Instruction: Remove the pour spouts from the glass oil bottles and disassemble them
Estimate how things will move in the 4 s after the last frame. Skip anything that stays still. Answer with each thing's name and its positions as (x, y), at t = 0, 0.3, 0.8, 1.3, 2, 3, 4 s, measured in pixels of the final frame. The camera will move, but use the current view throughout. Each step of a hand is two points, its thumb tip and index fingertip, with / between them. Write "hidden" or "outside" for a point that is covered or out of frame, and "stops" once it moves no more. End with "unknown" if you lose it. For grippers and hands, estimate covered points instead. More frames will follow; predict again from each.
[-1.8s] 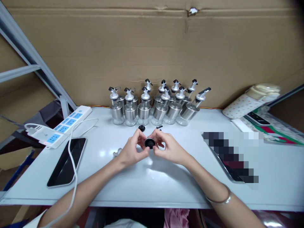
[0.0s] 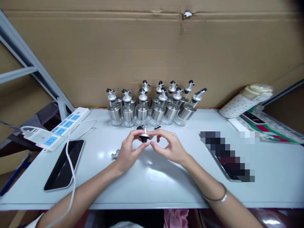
silver pour spout with black stopper: (145, 135) (152, 144) (154, 149) (152, 145) (152, 142) (155, 147) (173, 131)
black spout lever: (156, 131) (156, 131) (160, 136) (154, 134) (153, 134) (157, 139) (176, 128)
left hand: (148, 143)/(145, 133) (153, 153)/(154, 146) (153, 156)/(156, 148) (153, 152)/(155, 147) (152, 150)/(154, 144) (154, 156)/(157, 150) (135, 136)/(137, 129)
right hand: (151, 142)/(146, 137) (164, 125)/(161, 125) (163, 134)/(160, 135) (156, 136)/(161, 136) (154, 140)/(160, 139) (161, 146)/(153, 144) (171, 120)/(175, 136)

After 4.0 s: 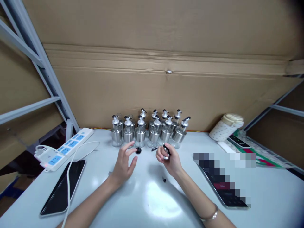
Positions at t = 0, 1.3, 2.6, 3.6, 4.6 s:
silver pour spout with black stopper: (166, 153) (175, 151) (160, 159) (156, 171) (169, 164)
black spout lever: (167, 150) (177, 147) (166, 153) (158, 164) (174, 159)
steel-sleeved glass oil bottle: (133, 129) (132, 114) (153, 179) (152, 184) (153, 179)
left hand: (134, 157)/(136, 150) (130, 105)/(134, 102) (156, 179)/(148, 155) (154, 180)/(158, 171) (151, 199)/(149, 161)
right hand: (164, 143)/(168, 158) (174, 139)/(176, 154) (165, 157)/(160, 158) (160, 169)/(156, 167) (166, 174)/(168, 161)

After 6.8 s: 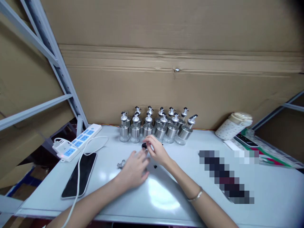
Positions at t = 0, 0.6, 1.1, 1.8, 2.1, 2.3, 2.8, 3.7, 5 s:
silver pour spout body: (122, 165) (149, 166) (149, 160) (147, 158) (148, 160) (151, 164) (152, 169) (148, 161) (148, 162)
small black spout cap: (155, 167) (157, 167) (154, 156) (152, 159) (154, 156) (152, 153) (151, 154) (150, 154) (152, 157)
left hand: (150, 173)/(150, 160) (149, 168)/(152, 163) (151, 165)/(148, 156) (148, 157)/(148, 156) (150, 160)/(142, 150) (152, 163)/(142, 142) (154, 171)/(140, 140) (150, 161)/(149, 162) (147, 166)/(144, 166)
right hand: (148, 144)/(143, 144) (159, 173)/(156, 168) (155, 156)/(151, 154) (153, 161)/(152, 163) (154, 157)/(154, 159) (153, 153)/(150, 155) (150, 163)/(144, 162) (151, 155)/(151, 155) (154, 155)/(147, 158)

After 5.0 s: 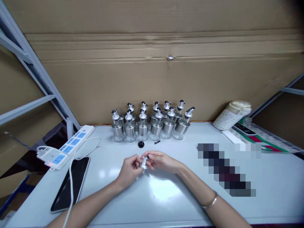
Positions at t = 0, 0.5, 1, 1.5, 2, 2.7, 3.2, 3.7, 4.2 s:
silver pour spout body: (144, 163) (144, 162) (154, 148) (151, 151) (151, 153) (152, 151) (148, 152) (147, 155) (153, 153)
black round stopper: (141, 144) (141, 144) (141, 144) (146, 159) (147, 161) (147, 155) (143, 152) (143, 154) (150, 154)
left hand: (143, 167)/(140, 168) (145, 162)/(142, 163) (141, 158)/(140, 152) (142, 160)/(138, 147) (145, 162)/(148, 157) (145, 159)/(143, 155) (141, 154)/(142, 152) (142, 156)/(142, 154) (149, 156)/(146, 153)
right hand: (149, 156)/(142, 159) (144, 157)/(143, 158) (153, 149)/(146, 141) (150, 152)/(143, 146) (147, 154)/(147, 155) (149, 146)/(151, 150) (148, 150)/(149, 151) (147, 152)/(150, 154) (149, 150)/(150, 152)

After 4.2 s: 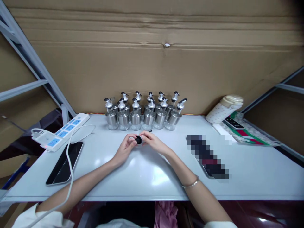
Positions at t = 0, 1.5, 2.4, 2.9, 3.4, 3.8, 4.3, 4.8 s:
left hand: (137, 141)/(136, 139) (140, 145)/(137, 139) (140, 146)/(138, 139) (139, 143)/(139, 138) (139, 148)/(138, 143) (137, 142)/(138, 138) (140, 146)/(139, 139) (140, 147)/(141, 142)
right hand: (139, 136)/(140, 139) (139, 146)/(136, 143) (140, 147)/(133, 143) (142, 143)/(135, 141) (140, 148)/(137, 146) (139, 144)/(137, 139) (138, 146)/(140, 141) (149, 133)/(147, 133)

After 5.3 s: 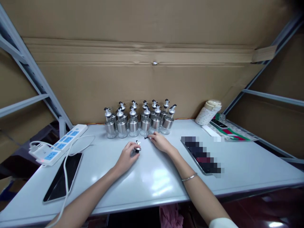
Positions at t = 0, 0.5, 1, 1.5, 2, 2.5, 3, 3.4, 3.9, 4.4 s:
silver pour spout body: (138, 145) (143, 149) (141, 148) (144, 151) (144, 150) (143, 147) stops
black round stopper: (137, 151) (142, 154) (141, 153) (143, 157) (142, 155) (141, 153) stops
black spout lever: (147, 137) (150, 143) (142, 144) (145, 147) (145, 145) (144, 142) stops
left hand: (138, 154)/(141, 150) (141, 157)/(145, 153) (140, 157)/(145, 150) (142, 159)/(147, 154) (142, 158)/(146, 152) stops
right hand: (151, 139)/(147, 138) (153, 143)/(151, 144) (143, 148)/(146, 146) (148, 152)/(149, 150) (148, 151)/(141, 144) (147, 148)/(141, 140) (146, 148)/(141, 141) (147, 149)/(140, 140) (146, 150)/(139, 142) (144, 148)/(139, 141)

